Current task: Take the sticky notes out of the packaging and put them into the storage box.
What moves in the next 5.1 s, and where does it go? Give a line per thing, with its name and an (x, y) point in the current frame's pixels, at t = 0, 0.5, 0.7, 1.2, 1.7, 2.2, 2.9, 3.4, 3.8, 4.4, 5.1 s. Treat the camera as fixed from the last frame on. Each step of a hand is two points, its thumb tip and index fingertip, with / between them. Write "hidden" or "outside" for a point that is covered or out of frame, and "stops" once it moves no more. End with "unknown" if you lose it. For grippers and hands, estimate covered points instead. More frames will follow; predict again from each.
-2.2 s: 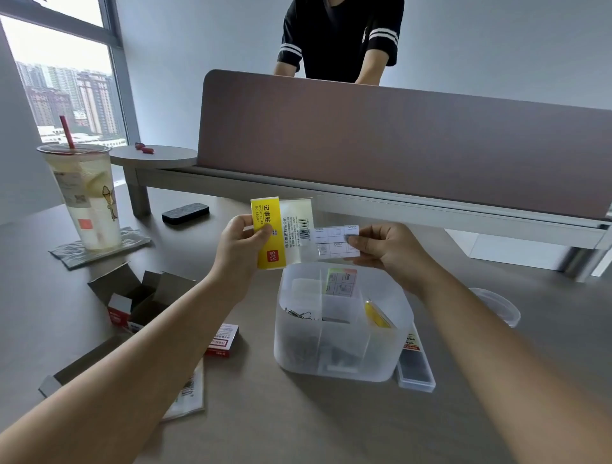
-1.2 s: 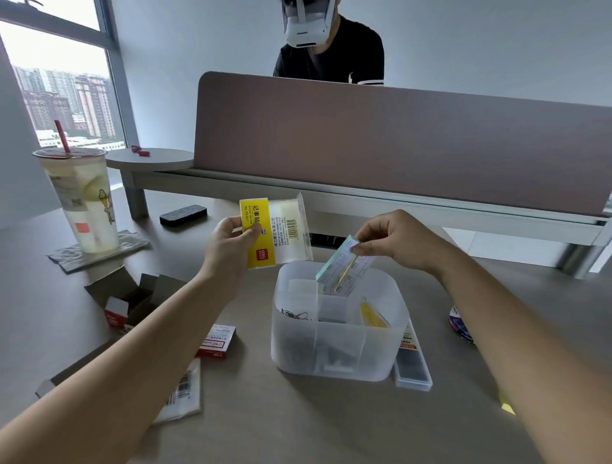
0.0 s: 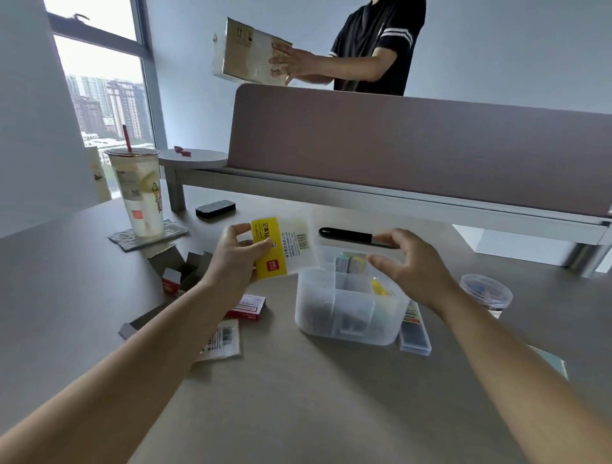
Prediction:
clear sticky-note packet with yellow header: (283, 246) (271, 373) (287, 402) (257, 380) (230, 360) stops
clear sticky-note packet with yellow header: (550, 362) (550, 362) (550, 362) (550, 362) (506, 368) (436, 373) (343, 373) (338, 360) (345, 360) (334, 347) (321, 270)
left hand: (270, 237)/(260, 226) (251, 355)/(239, 319) (296, 380)/(286, 333) (299, 405)/(271, 316) (423, 450)/(393, 367) (405, 384)/(394, 347) (329, 329)/(335, 336) (315, 321)/(322, 333) (329, 324)/(325, 321) (311, 316)/(317, 317) (302, 248)/(308, 249)
right hand: (366, 252)/(369, 232) (373, 420)/(375, 369) (373, 418)/(374, 371) (401, 410)/(404, 364) (504, 384)/(505, 348) (476, 351)/(462, 372) (373, 339)/(364, 336) (387, 341)/(387, 350) (364, 342)/(378, 347) (383, 345)/(405, 336) (345, 249)/(340, 263)

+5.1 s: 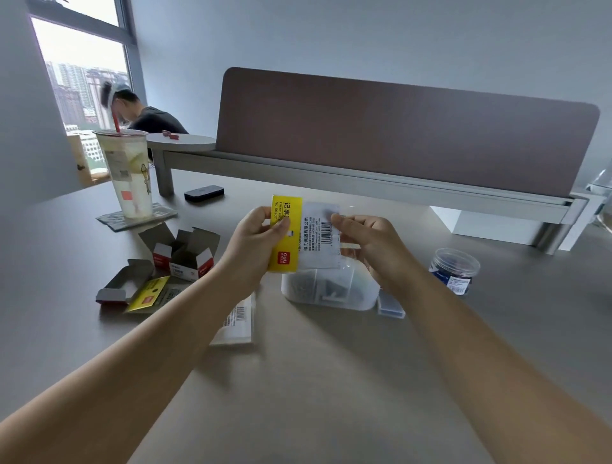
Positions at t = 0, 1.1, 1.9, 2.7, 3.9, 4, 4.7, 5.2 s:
clear sticky-note packet with yellow header: (304, 234) (301, 208) (281, 207) (279, 210) (297, 199) (297, 199) (292, 200) (276, 203)
sticky note strips with white backing: hidden (330, 186) (348, 187) (331, 210) (330, 220) stops
sticky note strips with white backing: hidden hidden hidden hidden hidden hidden (324, 209) (346, 202)
left hand: (286, 216)/(292, 216) (284, 194)/(289, 195) (264, 193)/(268, 194) (264, 197)/(266, 199) (284, 190)/(288, 188) (284, 190)/(287, 189) (278, 192)/(282, 192) (264, 195)/(266, 194)
right hand: (326, 216)/(322, 229) (338, 198)/(338, 204) (363, 188)/(367, 193) (334, 212)/(339, 211) (316, 208)/(318, 207) (317, 208)/(315, 207) (329, 202)/(328, 206) (363, 185)/(355, 194)

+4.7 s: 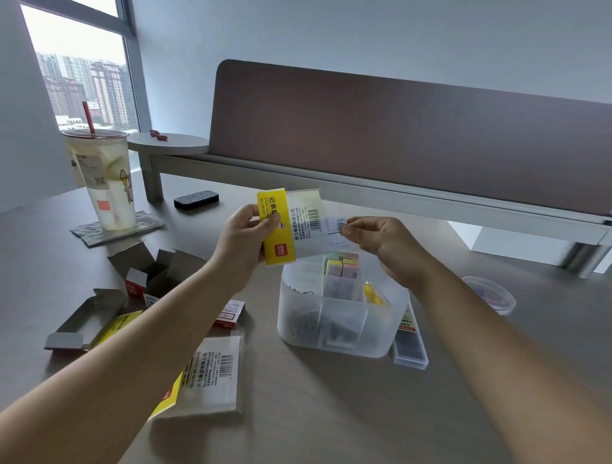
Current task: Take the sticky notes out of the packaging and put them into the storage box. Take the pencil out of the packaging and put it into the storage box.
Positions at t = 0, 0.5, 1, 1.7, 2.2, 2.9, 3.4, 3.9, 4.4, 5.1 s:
clear sticky-note packet with yellow header: (292, 225) (271, 226) (279, 225) (281, 226) (280, 234) (206, 327) (203, 342) (209, 335) (198, 344) (198, 344)
sticky note strips with white backing: (330, 232) (357, 224) (350, 250) (352, 254) (338, 275) (343, 277) stops
slim clear plastic pencil case: (409, 338) (409, 338) (409, 338) (409, 338) (409, 338) (409, 338) (409, 338) (409, 338) (409, 338) (438, 351)
left hand: (275, 211)/(279, 212) (259, 213)/(261, 212) (262, 211)/(267, 212) (265, 212)/(269, 213) (262, 219)/(266, 221) (194, 304)/(177, 279) (254, 407)/(249, 346) (258, 389)/(246, 309) (349, 432)/(334, 343) (353, 438)/(334, 363)
right hand: (337, 225)/(336, 230) (378, 204)/(368, 215) (357, 218)/(358, 230) (356, 227)/(355, 234) (337, 267)/(337, 259) (322, 425)/(324, 371) (323, 426)/(324, 380) (375, 420)/(377, 379) (402, 385)/(406, 333) (452, 378)/(458, 354)

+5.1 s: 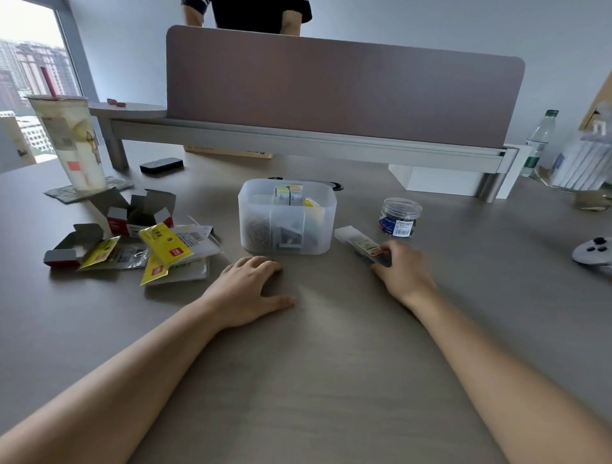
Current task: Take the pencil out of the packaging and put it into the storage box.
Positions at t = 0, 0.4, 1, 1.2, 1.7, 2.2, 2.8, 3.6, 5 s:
slim clear plastic pencil case: (363, 246) (343, 260) (293, 256) (288, 259) (287, 260) (285, 265) (302, 270) (298, 246) (300, 274)
bunch of black pencils: (369, 251) (349, 264) (305, 261) (299, 265) (296, 266) (293, 270) (311, 281) (304, 258) (304, 264)
left hand: (298, 295)/(286, 259) (298, 280)/(284, 240) (275, 248)/(264, 235) (273, 253)/(274, 239) (272, 256)/(274, 242) (273, 263)/(276, 248) (272, 275)/(276, 238) (272, 268)/(256, 218) (291, 271)/(297, 231)
right hand: (371, 259)/(377, 245) (366, 277)/(362, 252) (303, 264)/(305, 255) (295, 269)/(302, 261) (299, 270)/(311, 272) (300, 269)/(315, 276) (313, 255)/(322, 265) (330, 231)/(333, 246) (300, 253)/(319, 235)

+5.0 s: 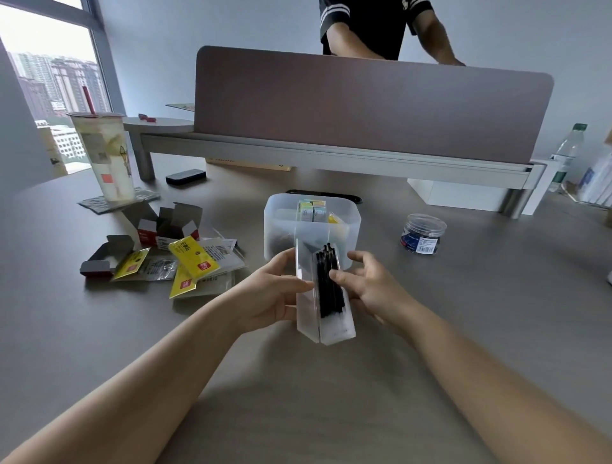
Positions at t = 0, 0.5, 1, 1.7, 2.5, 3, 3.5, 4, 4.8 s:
slim clear plastic pencil case: (324, 291) (315, 299) (316, 295) (318, 296) (314, 292) (314, 292) (314, 294) (318, 298) (320, 297)
bunch of black pencils: (329, 281) (305, 288) (307, 284) (309, 283) (311, 282) (312, 284) (314, 290) stops
left hand: (317, 289)/(322, 248) (301, 289)/(281, 239) (284, 295)/(296, 248) (301, 311)/(295, 249) (292, 303)/(293, 252) (302, 317)/(294, 255) (298, 312)/(293, 253) stops
right hand: (325, 270)/(342, 251) (328, 304)/(312, 283) (336, 290)/(330, 280) (314, 291)/(320, 274) (323, 290)/(321, 279) (324, 289)/(320, 266) (322, 295)/(317, 285) (320, 304)/(317, 291) (324, 306)/(325, 299)

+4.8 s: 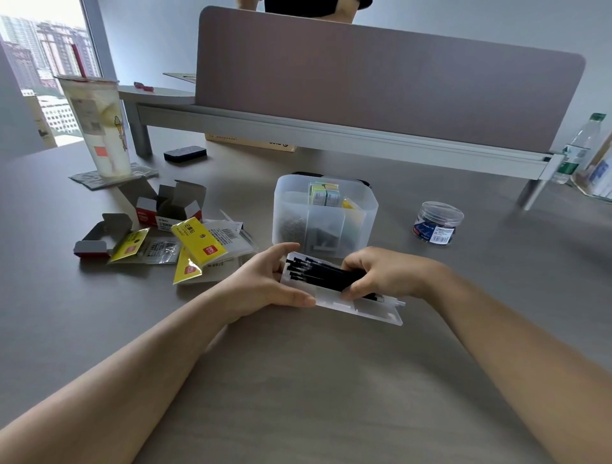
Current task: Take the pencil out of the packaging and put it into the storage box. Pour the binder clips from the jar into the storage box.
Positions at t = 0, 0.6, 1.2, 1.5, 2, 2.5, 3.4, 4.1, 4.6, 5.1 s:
slim clear plastic pencil case: (337, 288) (337, 286) (299, 264) (245, 220) (195, 207) (222, 213) (215, 219) stops
bunch of black pencils: (334, 277) (342, 269) (352, 187) (337, 127) (302, 149) (287, 172) (286, 181) stops
clear jar of binder clips with blue label: (438, 223) (438, 223) (438, 223) (438, 223) (438, 223) (438, 223) (438, 223) (429, 238) (376, 269) (352, 268)
left hand: (311, 304)/(305, 243) (315, 299)/(308, 243) (268, 272)/(265, 219) (211, 235)/(220, 183) (186, 222)/(165, 181) (218, 237)/(199, 187) (394, 318)/(368, 266) (387, 316)/(368, 265) (383, 311)/(366, 250) (360, 311)/(349, 247)
right hand: (338, 296)/(340, 289) (352, 285)/(348, 288) (332, 182)/(336, 207) (321, 125)/(326, 147) (282, 164)/(286, 169) (278, 188)/(282, 174) (422, 272)/(431, 247) (415, 242)/(442, 218) (364, 276)/(388, 222) (334, 274)/(358, 216)

